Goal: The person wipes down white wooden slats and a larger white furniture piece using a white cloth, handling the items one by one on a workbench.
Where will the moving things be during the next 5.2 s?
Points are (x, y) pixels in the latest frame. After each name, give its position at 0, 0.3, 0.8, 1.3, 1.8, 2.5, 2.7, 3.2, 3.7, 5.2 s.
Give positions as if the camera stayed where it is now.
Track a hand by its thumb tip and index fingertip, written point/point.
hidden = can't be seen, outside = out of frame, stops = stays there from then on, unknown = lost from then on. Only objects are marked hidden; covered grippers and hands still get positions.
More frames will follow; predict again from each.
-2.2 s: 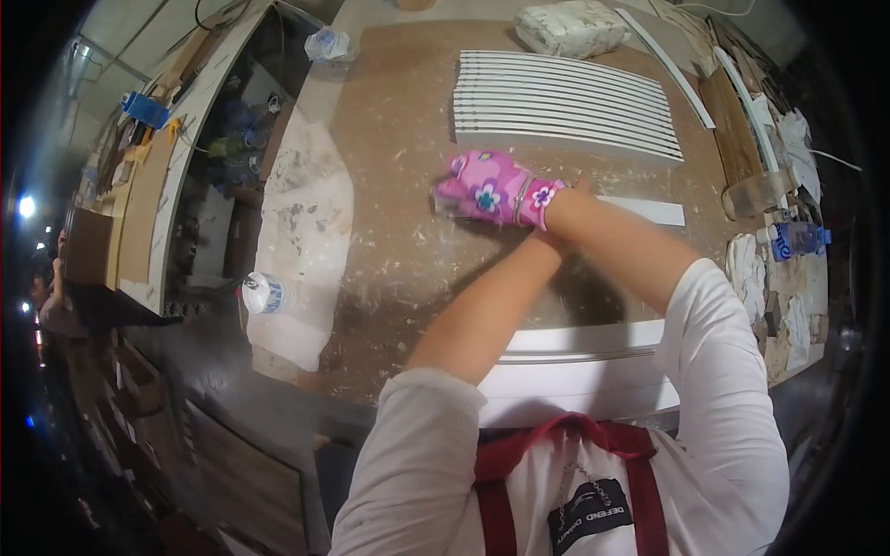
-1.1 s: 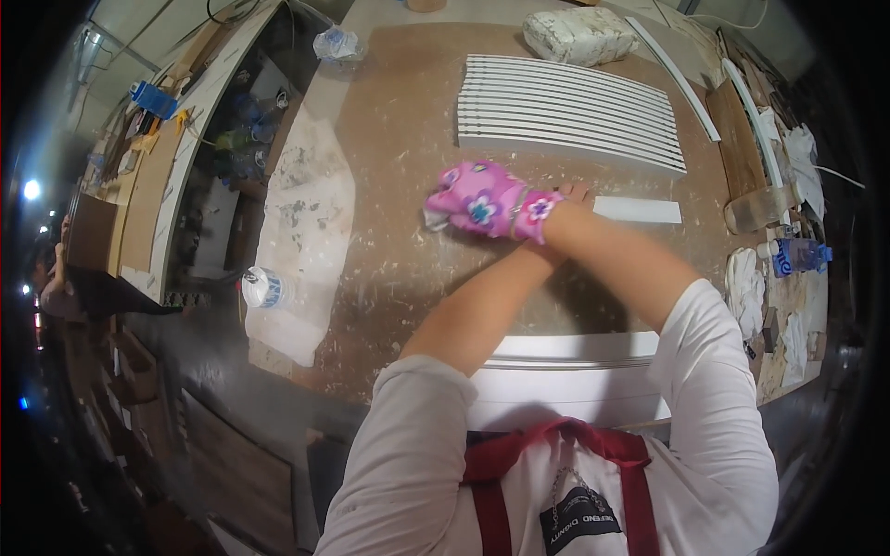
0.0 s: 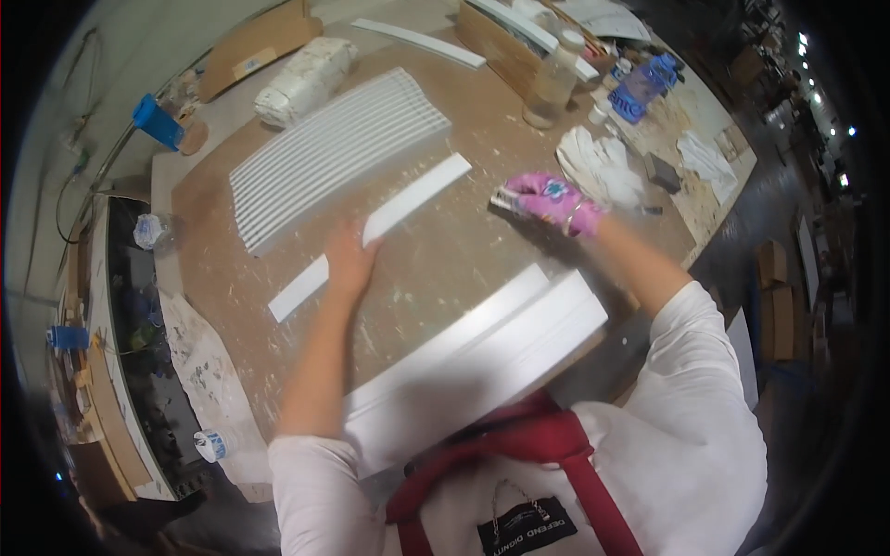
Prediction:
small sanding block: (508, 202) (566, 222) (544, 214) (498, 149) (495, 184) (276, 267) (267, 230) (266, 266) (521, 166) (560, 202)
white wooden slat: (369, 229) (407, 320) (443, 348) (443, 348) (443, 348) (443, 348) (443, 348) (443, 348) (443, 348) hidden
white wooden slat: (348, 178) (348, 178) (341, 183) (370, 220) (375, 245) (404, 253) (399, 233) (388, 242) (388, 235) (441, 340)
white wooden slat: hidden hidden hidden (337, 178) (337, 178) (337, 178) (337, 178) (337, 178) (337, 178) (361, 188)
left hand: (377, 242)/(361, 223) (412, 340)/(402, 311) (352, 224)/(324, 191) (369, 236)/(357, 215) (378, 260)/(363, 240) (407, 242)/(406, 225) (390, 222)/(386, 221) (394, 230)/(383, 222) (393, 248)/(381, 224) (336, 223)/(322, 198)
right hand: (516, 195)/(509, 185) (577, 218)/(568, 203) (556, 212)/(548, 198) (504, 145)/(500, 137) (511, 186)/(503, 172) (288, 257)/(279, 255) (278, 231)/(268, 221) (271, 265)/(270, 253) (528, 164)/(523, 151) (575, 211)/(561, 198)

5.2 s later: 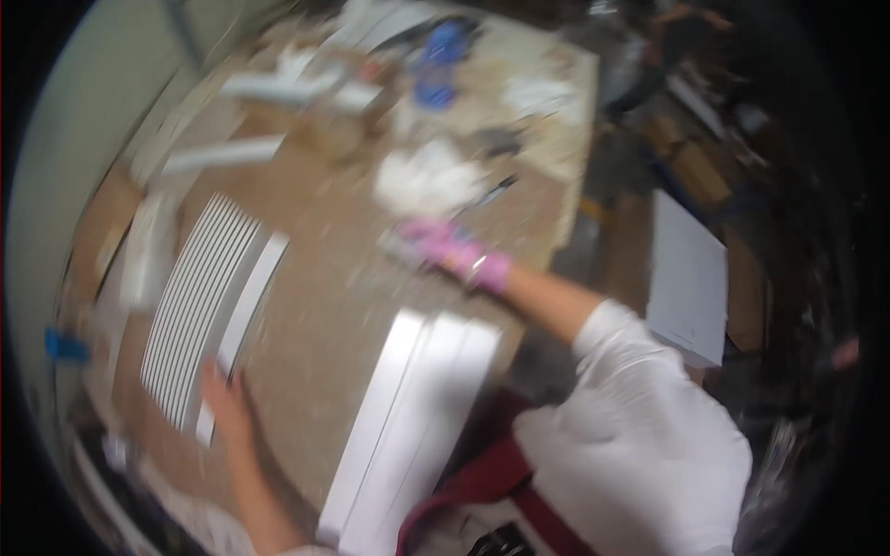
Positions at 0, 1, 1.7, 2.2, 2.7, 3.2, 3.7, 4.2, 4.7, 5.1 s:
small sanding block: (400, 249) (291, 292) (332, 251) (330, 233) (306, 235) (247, 475) (189, 416) (202, 424) (308, 241) (385, 246)
white wooden slat: (236, 334) (277, 387) (281, 381) (281, 378) (279, 381) (285, 377) (262, 365) (266, 373) (262, 363) (270, 351)
left hand: (237, 377)/(212, 362) (290, 401)/(270, 388) (294, 398)/(273, 383) (294, 399)/(271, 383) (295, 393)/(274, 379) (298, 374)/(282, 360) (267, 358)/(258, 354) (268, 365)/(255, 358) (275, 374)/(254, 361) (267, 378)/(248, 361)
right hand: (417, 249)/(400, 242) (301, 291)/(291, 282) (340, 249)/(334, 242) (338, 231)/(335, 219) (316, 236)/(311, 222) (251, 471)/(245, 463) (196, 410)/(179, 401) (207, 411)/(201, 416) (302, 244)/(318, 246) (394, 245)/(382, 234)

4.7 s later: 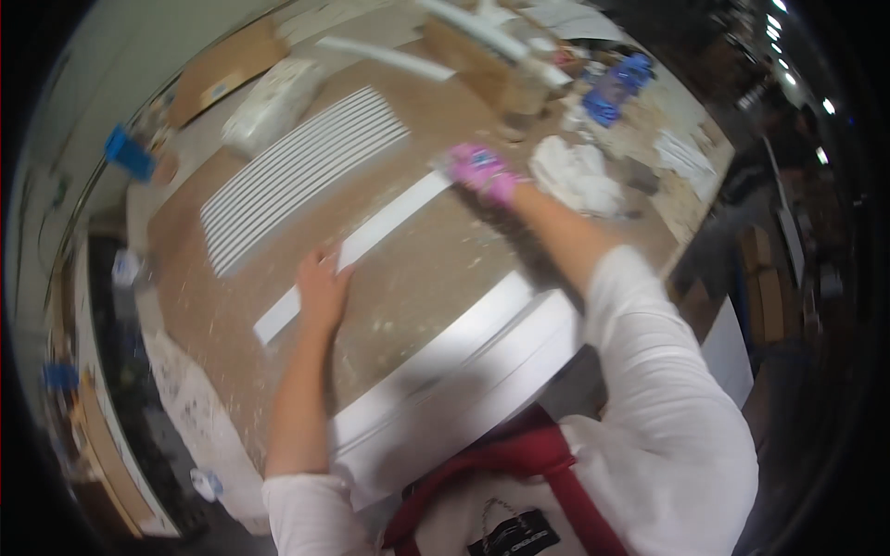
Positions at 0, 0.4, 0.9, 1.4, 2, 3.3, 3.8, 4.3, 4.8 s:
small sanding block: (445, 165) (518, 204) (546, 230) (550, 219) (541, 228) (561, 235) (561, 233) (558, 229) (550, 225)
white wooden slat: (349, 250) (367, 244) (387, 312) (421, 377) (442, 353) stops
white wooden slat: (309, 196) (309, 196) (309, 196) (309, 196) (309, 196) (309, 196) (313, 209) (337, 230) (351, 256)
row of white slats: (299, 172) (299, 172) (299, 172) (299, 172) (299, 172) (290, 178) (294, 179) (319, 192) (330, 210)
left hand: (349, 268)/(333, 248) (337, 269)/(326, 245) (335, 341)/(318, 310) (340, 384)/(343, 362) (327, 387)/(330, 366) (268, 165)/(248, 161) (267, 167)/(247, 171) (281, 191)/(261, 191) (296, 208)/(273, 195)
right hand: (440, 165)/(450, 175) (528, 207)/(519, 193) (557, 234)/(548, 219) (563, 224)/(553, 213) (553, 232)/(543, 217) (573, 235)/(565, 227) (574, 234)/(565, 226) (572, 230)/(563, 222) (565, 226)/(555, 217)

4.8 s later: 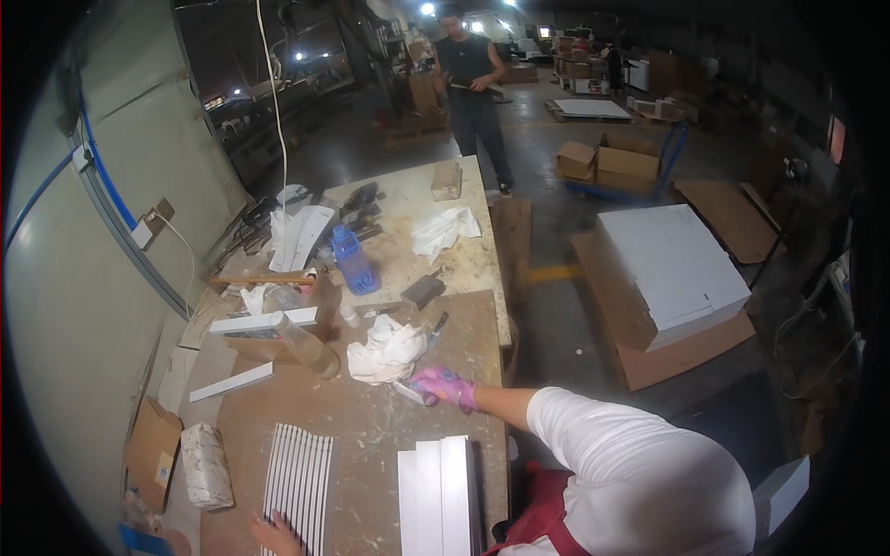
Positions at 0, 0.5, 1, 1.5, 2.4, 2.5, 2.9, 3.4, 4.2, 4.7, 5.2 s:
white wooden slat: (328, 517) (340, 523) (344, 523) (347, 528) (343, 530) stops
left hand: (277, 514)/(259, 515) (347, 535)/(308, 521) (338, 534)/(327, 527) (338, 545)/(327, 537) (345, 543)/(328, 537) (345, 542)/(328, 536) (339, 543)/(325, 535) (339, 541)/(329, 536) (340, 539)/(330, 533) (339, 538)/(331, 534) (339, 539)/(337, 539)

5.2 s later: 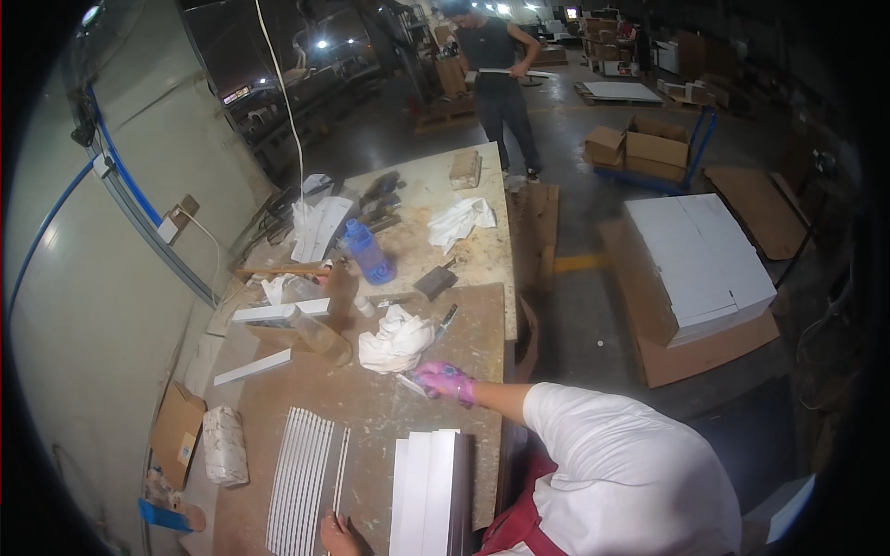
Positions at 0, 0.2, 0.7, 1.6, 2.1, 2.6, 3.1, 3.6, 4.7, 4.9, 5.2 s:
small sanding block: (412, 384) (413, 382) (412, 384) (411, 384) (410, 381) (416, 376) (368, 415) (348, 427) outside outside outside
white wooden slat: (338, 510) (338, 509) (336, 510) (332, 509) (337, 506) (357, 507) (361, 505) (371, 506) (383, 500) (383, 501) (367, 494)
left hand: (341, 518)/(340, 518) (340, 519)/(338, 517) (340, 518)/(337, 516) (335, 519)/(332, 516) (338, 516)/(333, 512) (356, 515)/(348, 507) (366, 516)/(345, 501) (374, 513)/(354, 501) (372, 502)/(364, 493) (370, 500)/(365, 491) (351, 495)/(344, 485)
right hand: (420, 379)/(415, 375) (420, 378)/(415, 375) (419, 379)/(414, 376) (419, 379)/(414, 376) (421, 374)/(415, 373) (425, 365)/(429, 367) (366, 414)/(363, 406) (351, 430)/(347, 423) outside outside outside

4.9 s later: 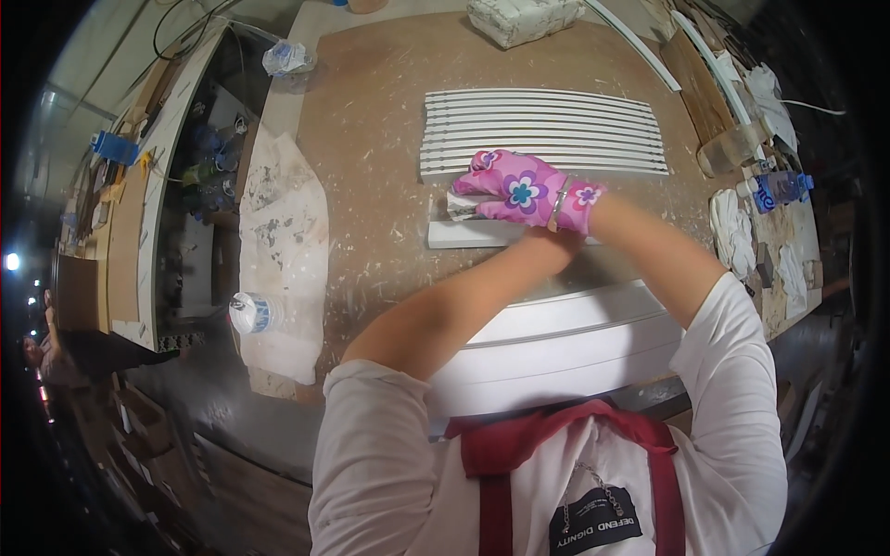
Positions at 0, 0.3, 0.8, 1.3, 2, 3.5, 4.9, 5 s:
small sanding block: (463, 206) (441, 181) (427, 243) (636, 150) (696, 237) (657, 190) (445, 170) (412, 207)
white wooden slat: (552, 232) (555, 209) (553, 222) (548, 219) (545, 213) (544, 313) stops
white wooden slat: (543, 165) (543, 165) (543, 165) (543, 165) (543, 165) (545, 186) (553, 202) (546, 213)
left hand: (582, 234)/(585, 221) (578, 205)/(582, 190) (585, 231)/(591, 213) (569, 234)/(577, 210) (564, 234)/(578, 205) (540, 204)/(557, 181) (571, 215)/(567, 203) (578, 224)/(577, 204)
right hand: (484, 213)/(464, 192) (468, 185)/(442, 160) (448, 235)/(433, 227) (647, 167)/(641, 138) (706, 243)/(700, 227) (667, 199)/(662, 193) (464, 170)/(445, 155) (444, 197)/(431, 187)

